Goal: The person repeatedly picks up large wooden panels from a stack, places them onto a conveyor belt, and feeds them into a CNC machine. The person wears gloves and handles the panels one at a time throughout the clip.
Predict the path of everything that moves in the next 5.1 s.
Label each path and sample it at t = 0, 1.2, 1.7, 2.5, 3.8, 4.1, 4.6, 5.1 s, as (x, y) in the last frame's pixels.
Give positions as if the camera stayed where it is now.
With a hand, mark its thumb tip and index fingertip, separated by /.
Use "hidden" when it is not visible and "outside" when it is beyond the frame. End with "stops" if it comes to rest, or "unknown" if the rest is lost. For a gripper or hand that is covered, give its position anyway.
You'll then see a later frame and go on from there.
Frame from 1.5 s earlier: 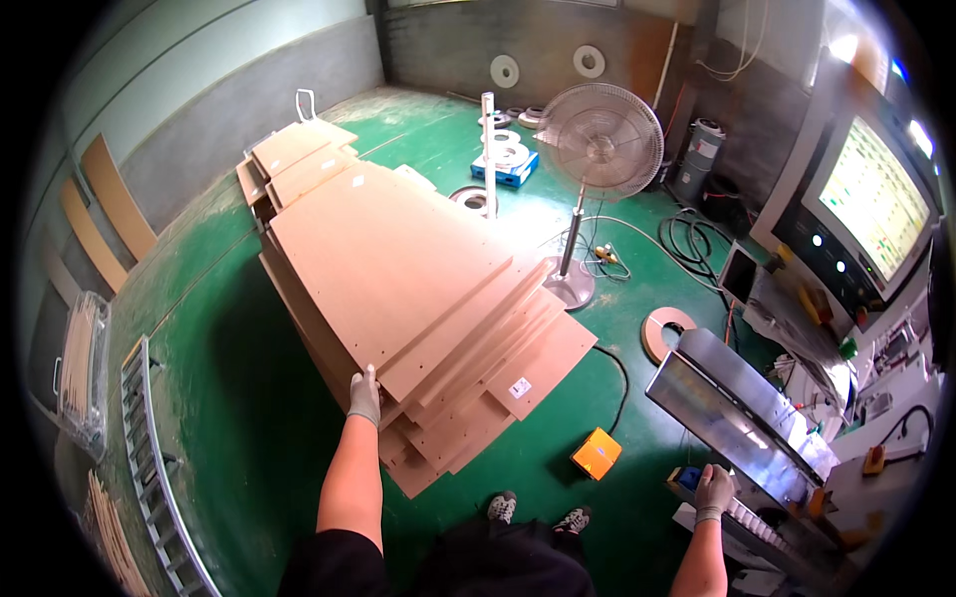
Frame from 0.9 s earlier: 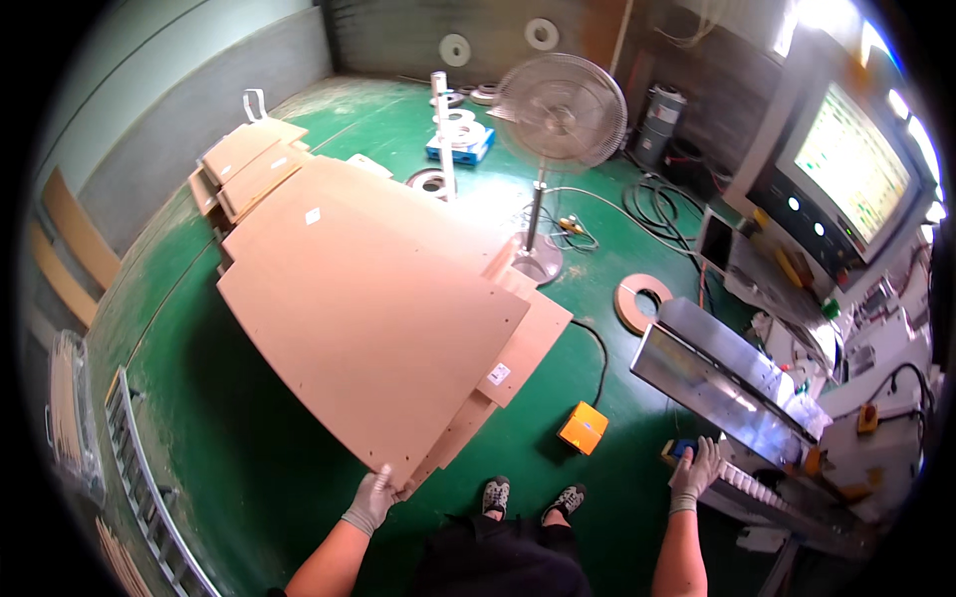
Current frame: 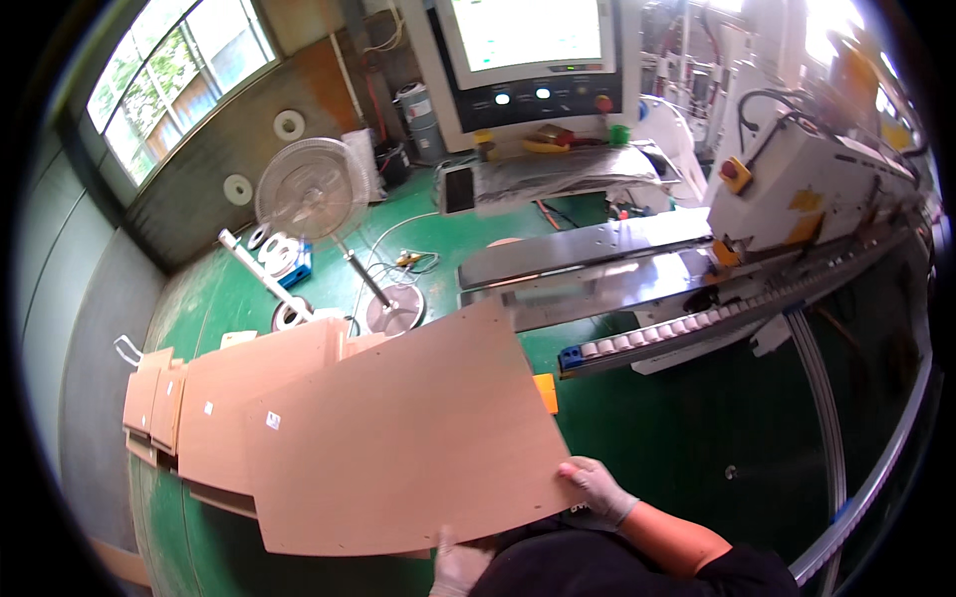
large wooden panel: (411, 440) (633, 323) (677, 320) (692, 340) (885, 245) stops
large wooden panel: (239, 396) (239, 396) (239, 396) (239, 396) (270, 429) (265, 429) (272, 426) (313, 461)
left hand: (439, 525)/(464, 511) (463, 486)/(462, 465) (532, 494)/(539, 492) (598, 490)/(591, 490) (330, 510)/(339, 509) (338, 500)/(318, 509) (320, 507)/(329, 511) (335, 554)/(347, 541)
right hand: (562, 466)/(555, 473) (686, 420)/(665, 415) (751, 392)/(735, 383) (726, 404)/(707, 396) (655, 379)/(647, 387) (558, 493)/(558, 488) (578, 459)/(579, 460) (476, 502)/(477, 504)

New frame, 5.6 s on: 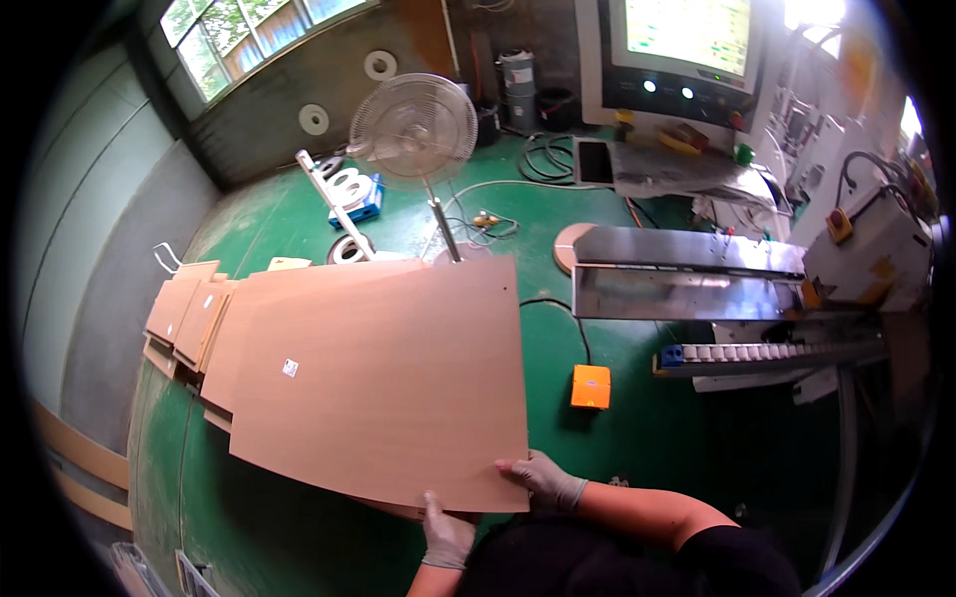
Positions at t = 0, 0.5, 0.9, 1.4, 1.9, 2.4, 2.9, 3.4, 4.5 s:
large wooden panel: (388, 381) (541, 374) (676, 374) (806, 368) (870, 355) (837, 371) (841, 375) (854, 364) hidden
large wooden panel: (239, 328) (239, 328) (239, 328) (239, 328) (239, 328) (239, 328) (239, 328) (239, 328) (320, 354)
left hand: (423, 491)/(449, 473) (322, 488)/(339, 473) (383, 479)/(393, 470) (508, 478)/(501, 465) (609, 507)/(602, 485) (669, 502)/(666, 521) (690, 507)/(681, 512) (568, 494)/(557, 500) (372, 449)/(382, 451)
right hand: (500, 463)/(493, 459) (652, 478)/(648, 471) (705, 461)/(692, 465) (753, 471)/(736, 460) (796, 453)/(783, 439) (839, 442)/(835, 427) (781, 460)/(767, 447) (790, 458)/(773, 441) (668, 492)/(661, 497)

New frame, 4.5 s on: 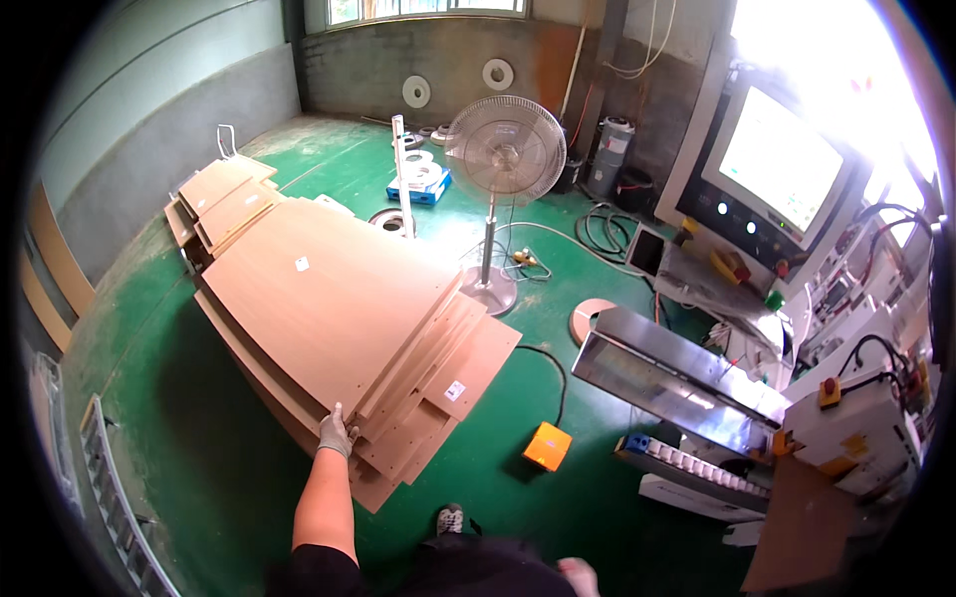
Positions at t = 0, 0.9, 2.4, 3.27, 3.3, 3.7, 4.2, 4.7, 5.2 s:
large wooden panel: (336, 298) (343, 362) (599, 451) (696, 487) (704, 489) (750, 509) (770, 532) (794, 531) (825, 515)
left hand: (332, 404)/(340, 410) (318, 474)/(347, 462) (434, 452)/(456, 458) (482, 504)/(505, 519) (488, 510)/(509, 527) (549, 545)/(546, 568) (621, 565)/(616, 566) (574, 564)/(563, 566) (440, 548)/(437, 556)
right hand: (575, 560)/(567, 563) (409, 500)/(410, 493) (669, 569)/(649, 573) (697, 569)/(693, 557) (702, 569)/(699, 557) (735, 572)/(738, 557) (676, 562)/(671, 552) (703, 569)/(700, 559) (708, 575)/(701, 561)

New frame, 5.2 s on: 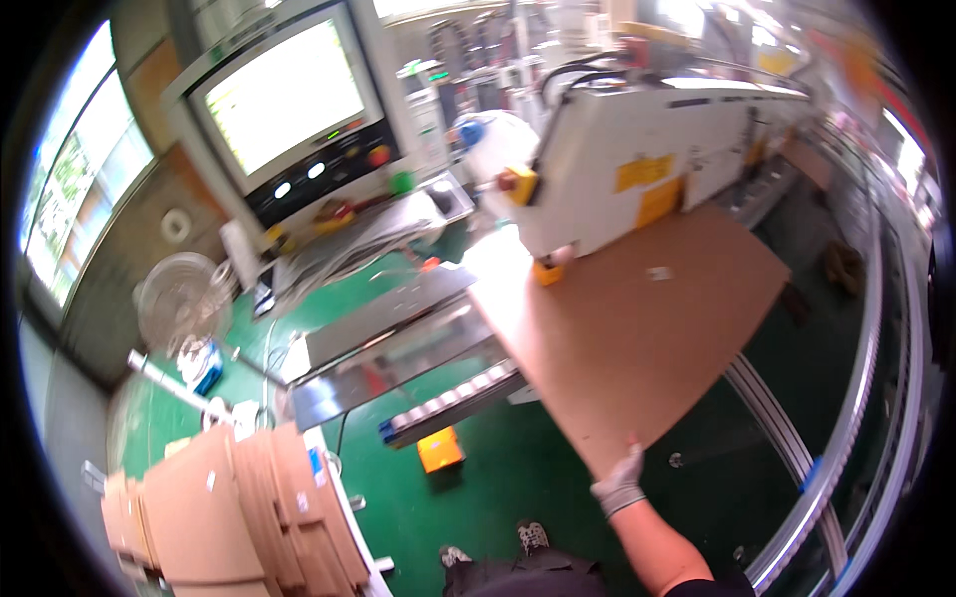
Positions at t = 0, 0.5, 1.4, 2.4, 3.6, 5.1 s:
large wooden panel: (635, 313) (600, 345) stops
large wooden panel: (197, 515) (197, 515) (193, 530) (199, 554) (366, 509) (488, 431)
left hand: outside outside (279, 565)/(287, 561) (306, 593)/(322, 585) (324, 528)/(330, 523) (391, 413)/(395, 423)
right hand: (633, 432)/(615, 424) (641, 407)/(629, 409) (420, 545)/(427, 544) (301, 535)/(308, 539) outside outside

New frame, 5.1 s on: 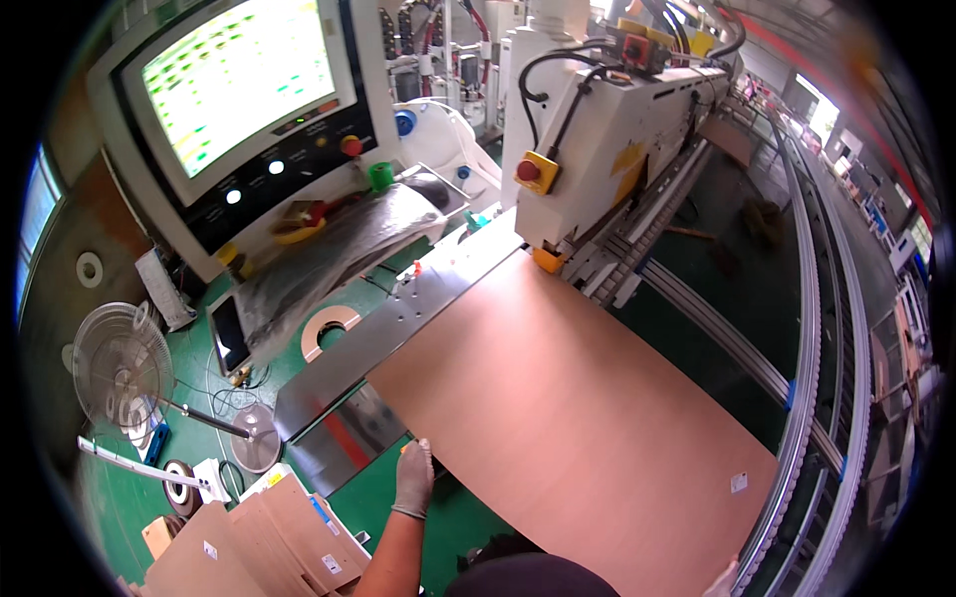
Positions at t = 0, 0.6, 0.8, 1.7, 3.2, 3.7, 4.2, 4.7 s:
large wooden panel: (575, 425) (633, 348) (644, 342) (728, 315) stops
large wooden panel: (202, 564) (202, 564) (202, 564) (202, 564) hidden outside hidden hidden
left hand: (425, 440)/(427, 449) (492, 371)/(498, 389) (507, 351)/(512, 368) outside outside outside outside outside
right hand: (736, 558)/(730, 556) (771, 492)/(762, 490) (773, 474)/(771, 476) (565, 380)/(565, 376) (497, 579)/(496, 567) (407, 584)/(398, 568) (401, 588)/(383, 568) (360, 557)/(353, 557)

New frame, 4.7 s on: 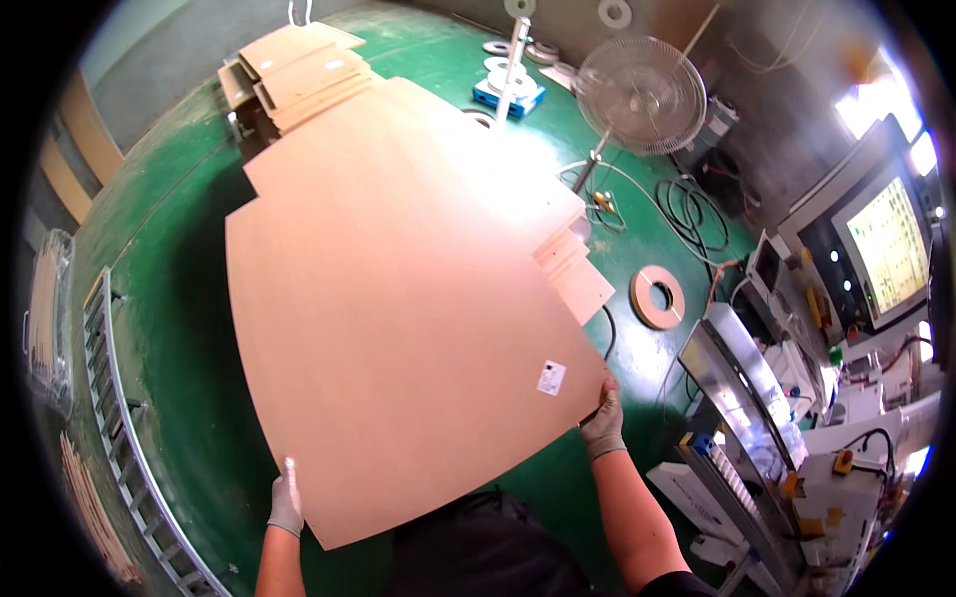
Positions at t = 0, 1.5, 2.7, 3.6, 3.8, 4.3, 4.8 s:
large wooden panel: (403, 328) (617, 439) (688, 480) (719, 514) (720, 521) (712, 536) (738, 563)
left hand: (287, 458)/(311, 463) (338, 343)/(346, 351) (414, 381)/(412, 387) (487, 469)/(476, 454) (522, 489)/(509, 481) (581, 518)/(561, 529) (434, 518)/(413, 513)
right hand: (604, 381)/(591, 371) (674, 571)/(659, 570) outside/(647, 588) outside outside outside (632, 592)/(628, 578)

